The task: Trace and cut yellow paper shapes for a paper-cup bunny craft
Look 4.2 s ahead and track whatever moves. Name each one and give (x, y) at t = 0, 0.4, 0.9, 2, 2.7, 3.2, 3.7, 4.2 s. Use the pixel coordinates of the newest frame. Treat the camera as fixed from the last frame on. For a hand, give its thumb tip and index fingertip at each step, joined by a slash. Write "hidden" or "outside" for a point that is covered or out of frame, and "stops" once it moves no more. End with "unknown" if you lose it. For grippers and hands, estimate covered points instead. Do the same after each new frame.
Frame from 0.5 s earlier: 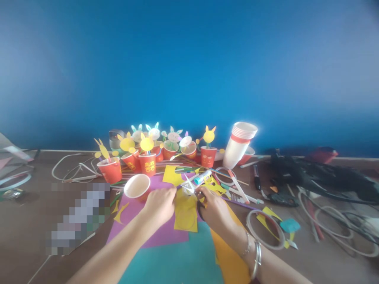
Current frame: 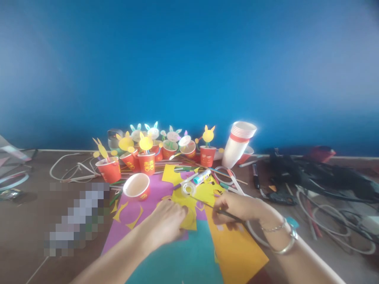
black-handled scissors: (214, 208) (214, 208) (208, 200) (206, 207) (204, 207) (200, 205) (200, 202) (204, 202)
left hand: (181, 229)/(179, 221) (183, 231)/(188, 231) (182, 230)/(186, 229) (184, 230)/(188, 228) (183, 226)/(188, 220) (182, 225)/(188, 222) stops
right hand: (216, 224)/(217, 225) (217, 220)/(221, 223) (209, 211)/(215, 214) (208, 218)/(212, 224) (204, 218)/(214, 223) (201, 214)/(211, 217) (201, 214)/(208, 215) (206, 212)/(212, 212)

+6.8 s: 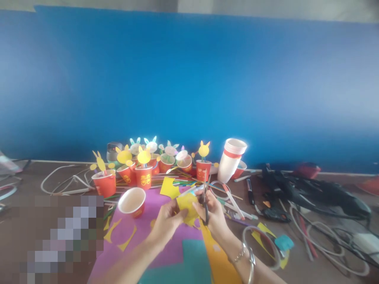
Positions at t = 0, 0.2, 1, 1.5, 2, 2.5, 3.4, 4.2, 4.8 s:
black-handled scissors: (205, 202) (206, 197) (191, 215) stops
yellow paper piece with traced circle: (187, 204) (187, 203) (177, 198) (177, 197) stops
left hand: (189, 208)/(192, 207) (190, 206)/(191, 204) (182, 200)/(184, 203) (181, 200)/(185, 202) (184, 201)/(187, 204) (184, 200)/(187, 201) (183, 199)/(183, 204) (183, 199)/(184, 202) (180, 198)/(181, 202)
right hand: (192, 203)/(197, 196) (197, 197)/(194, 195) (180, 218)/(183, 218) (181, 219)/(183, 220) (181, 217)/(186, 221) stops

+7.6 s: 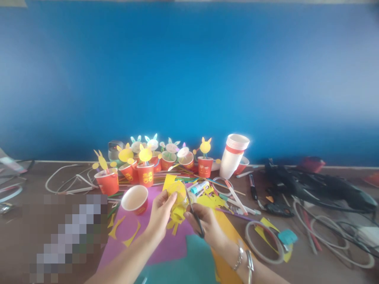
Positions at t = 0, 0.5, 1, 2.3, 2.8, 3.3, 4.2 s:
left hand: (180, 192)/(179, 195) (184, 197)/(183, 199) (187, 199)/(187, 200) (184, 196)/(185, 199) (183, 195)/(183, 199) (185, 198)/(185, 201) (184, 198)/(185, 202)

